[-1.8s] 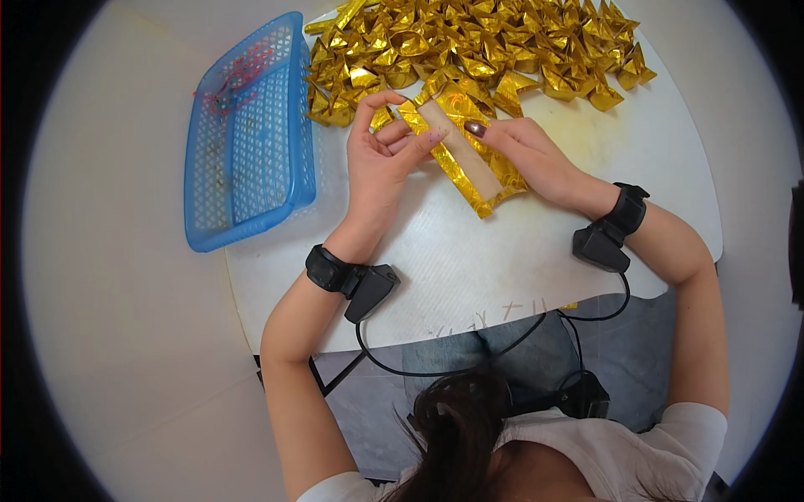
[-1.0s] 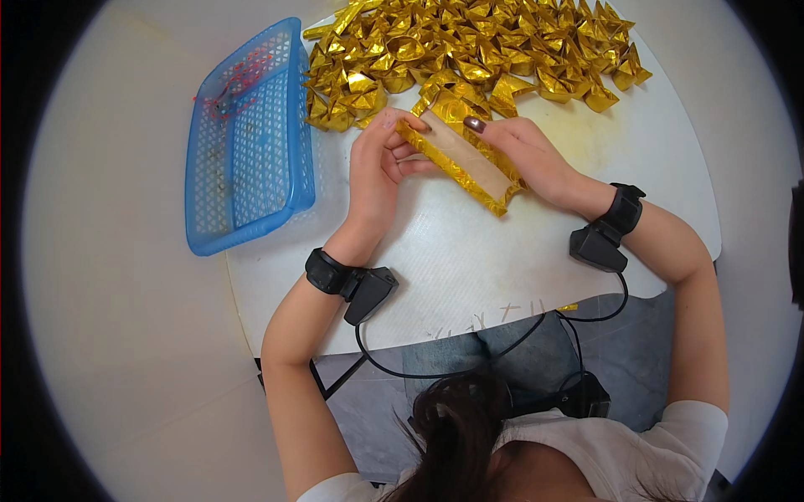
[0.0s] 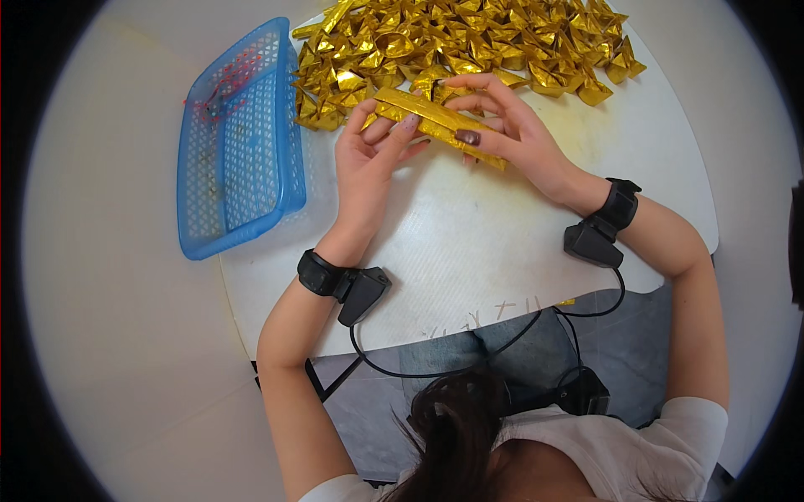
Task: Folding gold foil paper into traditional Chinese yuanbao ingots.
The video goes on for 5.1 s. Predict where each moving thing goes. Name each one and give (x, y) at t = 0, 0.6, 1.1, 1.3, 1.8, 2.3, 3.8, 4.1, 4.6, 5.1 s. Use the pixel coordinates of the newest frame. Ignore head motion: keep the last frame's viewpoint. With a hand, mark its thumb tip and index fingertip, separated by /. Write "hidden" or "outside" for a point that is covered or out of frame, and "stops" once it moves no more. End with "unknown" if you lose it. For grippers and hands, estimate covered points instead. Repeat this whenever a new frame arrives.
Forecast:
gold foil paper sheet with tan backing: (438, 124) (445, 119) (459, 123) (467, 121) (477, 124) (479, 121) (476, 126) (477, 128) (479, 131) (449, 98)
left hand: (410, 121)/(397, 101) (406, 116)/(406, 108) (416, 124)/(419, 117) (425, 131)/(430, 121) (430, 134)/(441, 128) (419, 132)/(423, 121) (418, 129)/(404, 102) (420, 130)/(409, 105) (423, 135)/(409, 106) (386, 121)/(353, 94)
right hand: (468, 136)/(452, 94) (471, 128)/(456, 95) (473, 137)/(461, 118) (471, 134)/(464, 110) (471, 135)/(471, 111) (473, 128)/(477, 105) (476, 121)/(475, 115) (476, 121)/(475, 117) (477, 122)/(477, 113) (494, 96)/(511, 64)

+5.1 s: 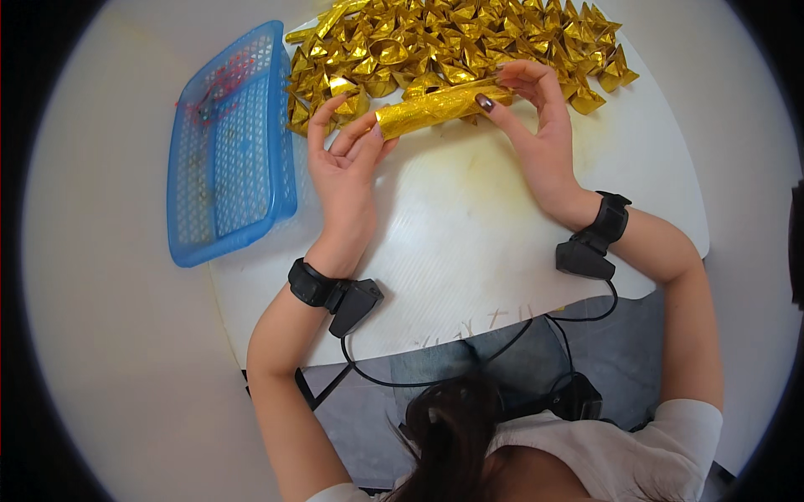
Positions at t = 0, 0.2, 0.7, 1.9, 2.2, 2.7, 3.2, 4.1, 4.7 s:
gold foil paper sheet with tan backing: (442, 107) (440, 105) (439, 105) (473, 204) (471, 211) (467, 213) (465, 218) (445, 199) (435, 182)
left hand: (379, 129)/(346, 101) (376, 130)/(345, 101) (377, 131)/(350, 99) (439, 155)/(442, 126) (446, 164)/(443, 152) (442, 156)/(441, 152) (444, 158)/(445, 156) (448, 155)/(448, 133) (465, 193)/(471, 145)
right hand: (488, 105)/(506, 73) (488, 105)/(509, 72) (494, 93)/(510, 85) (472, 142)/(459, 120) (469, 154)/(454, 129) (483, 164)/(461, 124) (475, 168)/(466, 136) (470, 150)/(472, 124) (475, 154)/(467, 115)

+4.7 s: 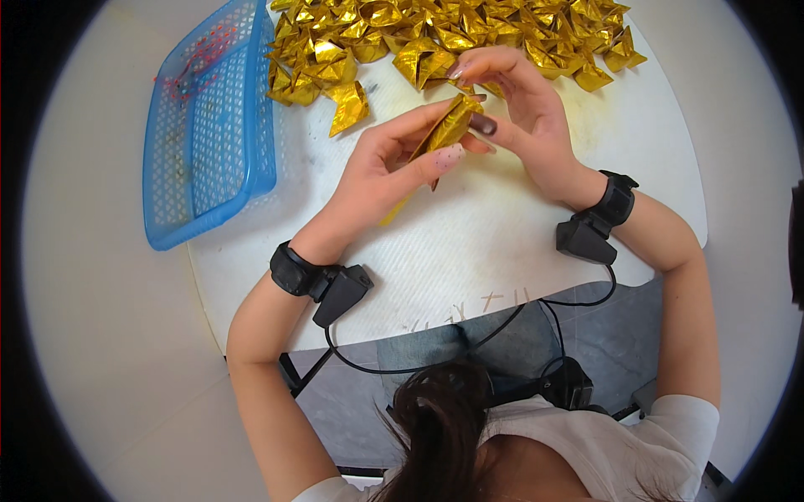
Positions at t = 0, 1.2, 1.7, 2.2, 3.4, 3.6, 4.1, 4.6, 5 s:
gold foil paper sheet with tan backing: (428, 151) (444, 170) (441, 175) (439, 184) (428, 199) (428, 205) (419, 227) (418, 228) (415, 215)
left hand: (461, 164)/(468, 112) (452, 152)/(479, 141) (430, 135)/(480, 148) (428, 140)/(473, 173) (422, 149)/(467, 215) (430, 153)/(447, 234) (429, 184)/(432, 260) (433, 187)/(446, 256) (430, 173)/(451, 242)
right hand: (474, 121)/(467, 79) (466, 150)/(457, 130) (494, 114)/(445, 130) (485, 145)/(440, 141) (491, 163)/(427, 153) (482, 172)/(424, 159) (470, 211)/(420, 188) (471, 205)/(429, 197) (464, 185)/(433, 176)

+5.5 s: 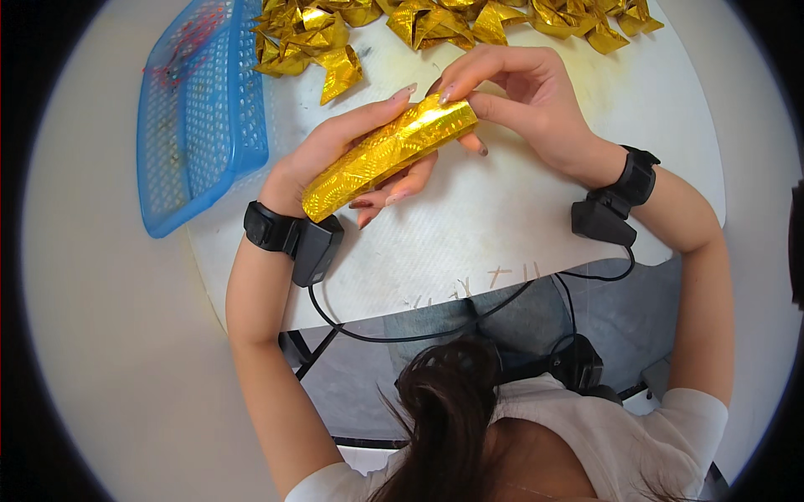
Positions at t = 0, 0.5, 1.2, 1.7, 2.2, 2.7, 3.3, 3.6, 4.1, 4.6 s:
gold foil paper sheet with tan backing: (389, 153) (406, 126) (412, 122) (412, 110) (414, 124) (404, 141) (407, 137) (408, 118) (412, 121) (408, 103)
left hand: (407, 90)/(456, 158) (428, 92)/(444, 82) (446, 103)/(457, 90) (444, 100)/(454, 73) (413, 70)/(454, 100) (416, 62)/(454, 110) (419, 62)/(450, 103) (405, 61)/(445, 85) (411, 74)/(434, 62) (393, 58)/(402, 27)
right hand: (468, 103)/(443, 96) (481, 62)/(472, 46) (462, 84)/(462, 85) (461, 83)/(465, 89) (459, 80)/(451, 76) (454, 96)/(450, 91) (455, 96)/(447, 90) (459, 89)/(446, 70) (471, 97)/(459, 96) (469, 84)/(459, 87)

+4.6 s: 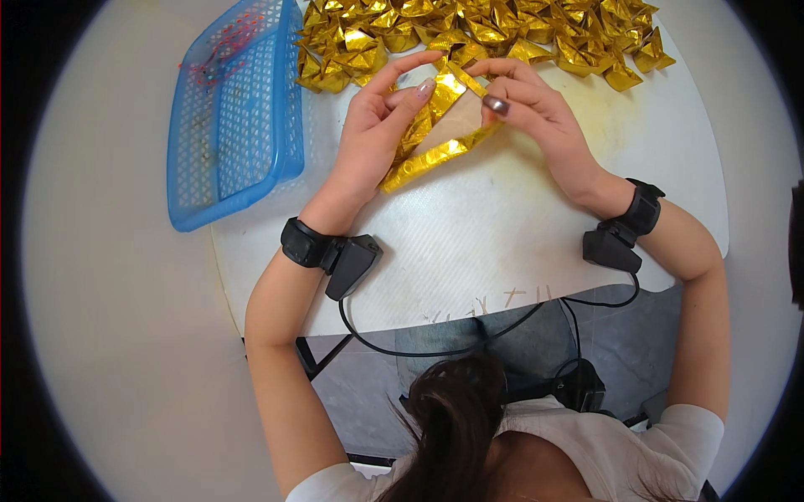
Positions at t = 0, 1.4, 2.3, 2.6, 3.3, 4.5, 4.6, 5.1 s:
gold foil paper sheet with tan backing: (441, 129) (444, 143) (437, 125) (444, 125) (468, 116) (468, 95) (464, 91) (456, 101)
left hand: (430, 87)/(438, 58) (427, 94)/(447, 84) (443, 103)/(423, 57) (446, 106)/(426, 53) (472, 159)/(440, 40) (465, 152)/(423, 33) (462, 143)/(416, 32) (458, 128)/(411, 37)
right hand: (496, 116)/(487, 118) (481, 125)/(490, 117) (494, 114)/(477, 102) (492, 105)/(477, 82) (478, 129)/(490, 95) (502, 100)/(505, 85) (499, 97)/(503, 85) (492, 105)/(497, 101)

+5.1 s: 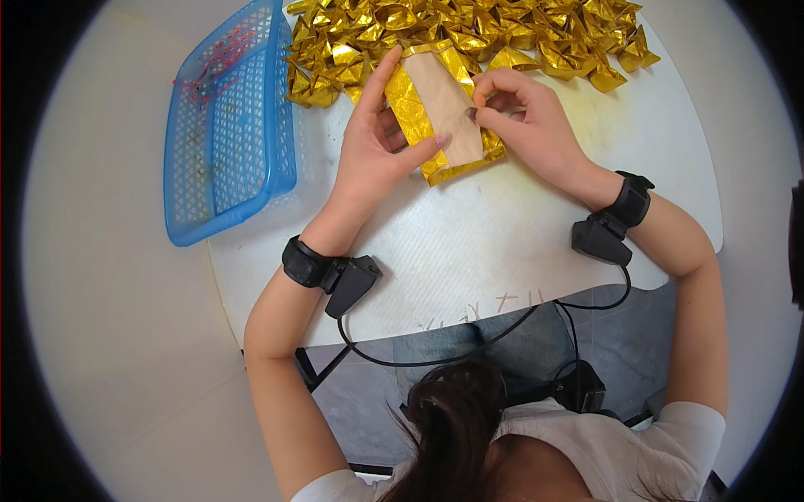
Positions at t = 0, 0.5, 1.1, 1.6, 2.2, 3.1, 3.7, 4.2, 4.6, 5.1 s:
gold foil paper sheet with tan backing: (443, 112) (445, 100) (440, 81) (440, 71) (451, 90) (434, 78) (427, 79) (424, 79) (434, 77) (438, 70)
left hand: (447, 139)/(398, 50) (439, 131)/(390, 46) (410, 108)/(348, 49) (393, 94)/(358, 61) (411, 108)/(407, 84) (387, 100)/(380, 79) (379, 91)/(366, 70) (368, 91)/(336, 76) (397, 103)/(382, 87) (431, 128)/(400, 76)
right hand: (479, 114)/(484, 109) (485, 98)/(489, 99) (499, 88)/(497, 92) (509, 87)/(506, 90) (504, 88)/(496, 69) (484, 106)/(478, 34) (472, 125)/(475, 44) (473, 131)/(472, 50) (476, 125)/(479, 46) (477, 117)/(484, 39)

